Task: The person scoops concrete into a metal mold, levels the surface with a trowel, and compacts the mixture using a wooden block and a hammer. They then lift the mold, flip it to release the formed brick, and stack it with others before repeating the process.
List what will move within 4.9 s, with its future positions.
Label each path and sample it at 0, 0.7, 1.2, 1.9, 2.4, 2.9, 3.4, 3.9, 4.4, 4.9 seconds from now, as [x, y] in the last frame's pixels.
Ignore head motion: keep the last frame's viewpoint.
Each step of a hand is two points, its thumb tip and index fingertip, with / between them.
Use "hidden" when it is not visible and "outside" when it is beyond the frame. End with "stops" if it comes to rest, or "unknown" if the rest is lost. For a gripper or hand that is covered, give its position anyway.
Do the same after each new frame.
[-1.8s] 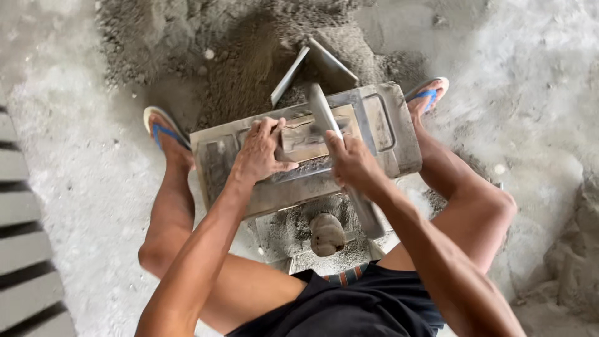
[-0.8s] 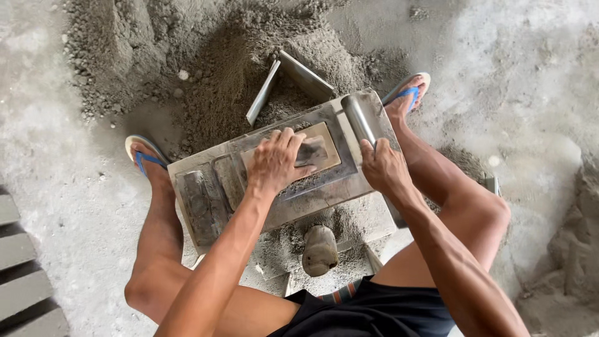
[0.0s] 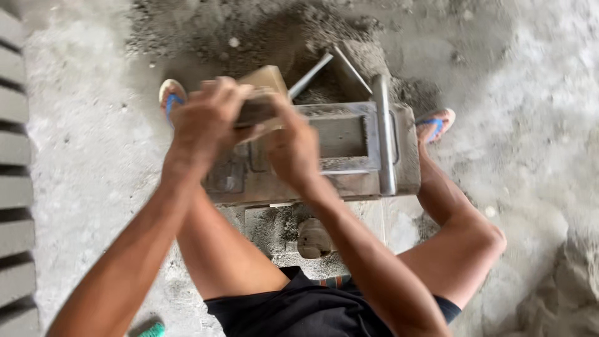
wooden tamping block: [248, 101] [111, 296] [145, 250] hidden hidden hidden hidden hidden hidden hidden
flat metal trowel: [498, 213] [498, 213] [498, 213] [498, 213] [538, 279] [429, 296] [502, 317] [557, 207] [374, 154] [281, 146]
left hand: [253, 139]/[248, 94] [153, 280]/[128, 278] [260, 157]/[242, 135] [469, 126]/[456, 92] [548, 265]/[524, 253] [534, 292]/[511, 277] [563, 275]/[541, 257] [424, 130]/[423, 118] [293, 130]/[295, 112] [235, 127]/[240, 106]
right hand: [275, 132]/[270, 95] [133, 293]/[119, 273] [346, 133]/[355, 118] [537, 243]/[553, 218] [506, 287]/[505, 289] [419, 292]/[418, 299] [471, 316]/[478, 323] [500, 222]/[508, 224] [357, 169]/[366, 165] [291, 154]/[311, 132]

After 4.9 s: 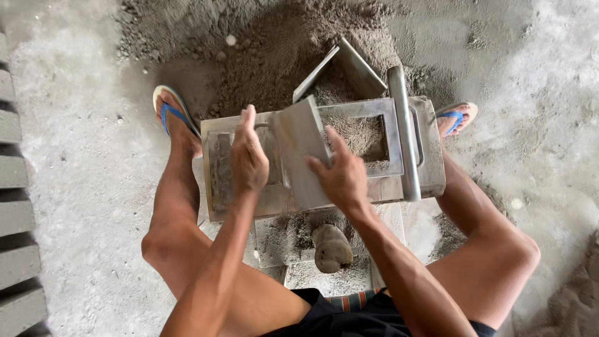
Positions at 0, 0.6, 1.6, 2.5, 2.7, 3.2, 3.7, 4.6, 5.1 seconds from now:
flat metal trowel: [304, 153] [380, 134] [408, 110] [377, 143] [408, 134] [380, 111] [415, 125] [442, 142] [576, 251]
left hand: [249, 133]/[251, 107] [310, 134]/[303, 109] [305, 134]/[301, 109] [300, 137]/[296, 113] [312, 135]/[307, 111] [313, 136]/[310, 111] [315, 134]/[306, 111] [405, 133]/[419, 113] [584, 230]/[577, 222]
right hand: [315, 159]/[335, 131] [387, 144]/[415, 110] [410, 133]/[417, 121] [381, 152]/[405, 129] [412, 141]/[436, 124] [396, 118]/[406, 108] [420, 139]/[432, 127] [437, 170]/[439, 161] [564, 271]/[577, 265]

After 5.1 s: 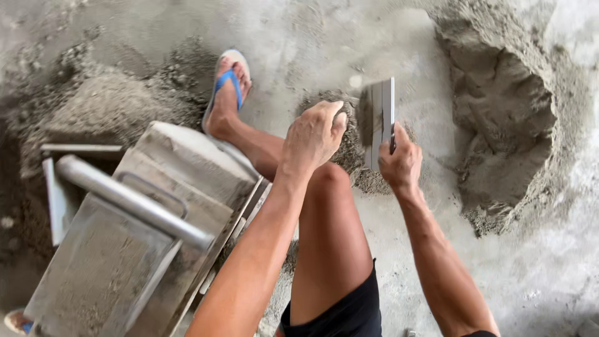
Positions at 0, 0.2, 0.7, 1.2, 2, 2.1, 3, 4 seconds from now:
metal pipe: [136, 203] [136, 203] [136, 203] [136, 203] [142, 208] [140, 208] [136, 248] [61, 331]
flat metal trowel: [377, 124] [379, 124] [346, 132] [346, 132] [346, 132] [346, 132] [346, 132] hidden
metal press plate with handle: outside outside outside outside [92, 283] [96, 276] [97, 267] [93, 295]
left hand: [345, 120]/[343, 110] [343, 118]/[340, 109] [133, 213]/[104, 183] outside [106, 301]/[71, 287] [118, 288]/[81, 275] [125, 272]/[89, 252] [112, 331]/[52, 308]
right hand: [389, 145]/[394, 128] [385, 151]/[389, 124] [243, 176]/[205, 147] outside [174, 208]/[190, 202] [172, 208]/[187, 202] [124, 242]/[144, 213] outside/[88, 324]

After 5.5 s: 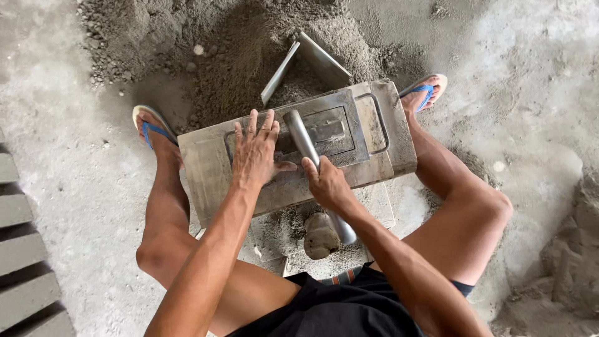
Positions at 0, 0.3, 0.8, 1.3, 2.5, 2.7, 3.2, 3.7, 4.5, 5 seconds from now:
metal pipe: [319, 176] [385, 153] [386, 121] stops
metal brick mold with handles: [304, 142] [304, 142] [306, 143] [316, 185] [334, 248] [330, 228] stops
metal press plate with handle: [307, 138] [306, 140] [306, 144] [317, 188] [336, 256] [337, 260] [337, 260] [341, 255] [229, 189] [218, 178]
left hand: [297, 175]/[277, 132] [250, 127]/[240, 128] [230, 134]/[235, 139] [239, 184]/[245, 192] [261, 238]/[267, 243] [272, 227]/[279, 232] [277, 234]/[273, 241] [358, 281]/[346, 248] [245, 188]/[220, 183] [232, 180]/[204, 178]
right hand: [310, 165]/[313, 181] [374, 138]/[375, 162] [390, 125]/[393, 117] [358, 128]/[359, 132] [403, 204]/[393, 212] [384, 200]/[381, 209] [376, 202]/[381, 202] [380, 264]/[373, 249] [235, 173]/[223, 161] [254, 165]/[241, 153]

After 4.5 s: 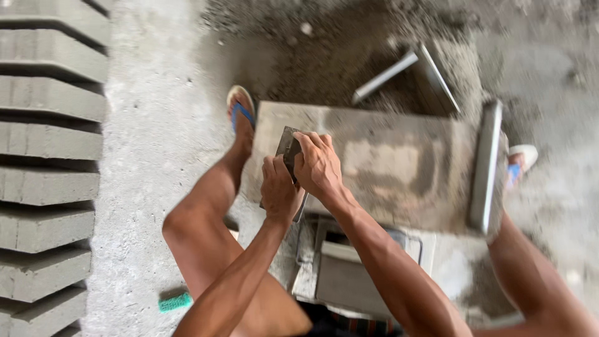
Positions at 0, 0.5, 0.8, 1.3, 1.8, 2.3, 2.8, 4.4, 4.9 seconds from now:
metal press plate with handle: [288, 173] [280, 159] [294, 154] stops
gray concrete brick: [354, 279] [354, 279] [354, 279] [364, 284] [368, 98] hidden hidden outside outside
left hand: [305, 180]/[284, 164] [298, 167]/[273, 153] [297, 225]/[312, 232] [314, 240]/[326, 252] [146, 62]/[237, 76] unknown
right hand: [306, 162]/[299, 145] [329, 163]/[321, 145] [455, 262]/[444, 254] [413, 268]/[396, 274] [506, 33]/[449, 77] unknown

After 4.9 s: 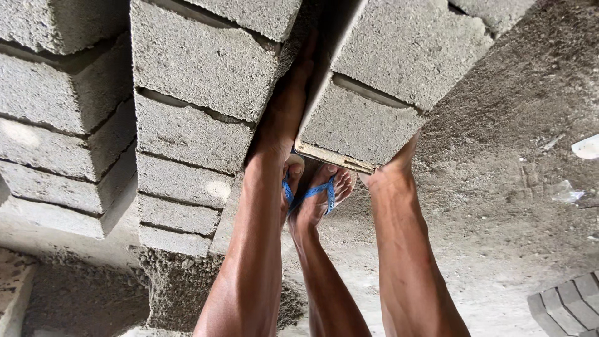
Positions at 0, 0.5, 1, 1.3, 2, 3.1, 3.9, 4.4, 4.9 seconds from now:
black rectangular base plate: [335, 158] [340, 152] [343, 158] outside hidden outside outside outside outside
left hand: [307, 66]/[313, 33] [298, 67]/[302, 44] [287, 142]/[292, 125] unknown
right hand: [353, 164]/[380, 125] [388, 116]/[373, 106] [371, 186]/[361, 162] outside unknown

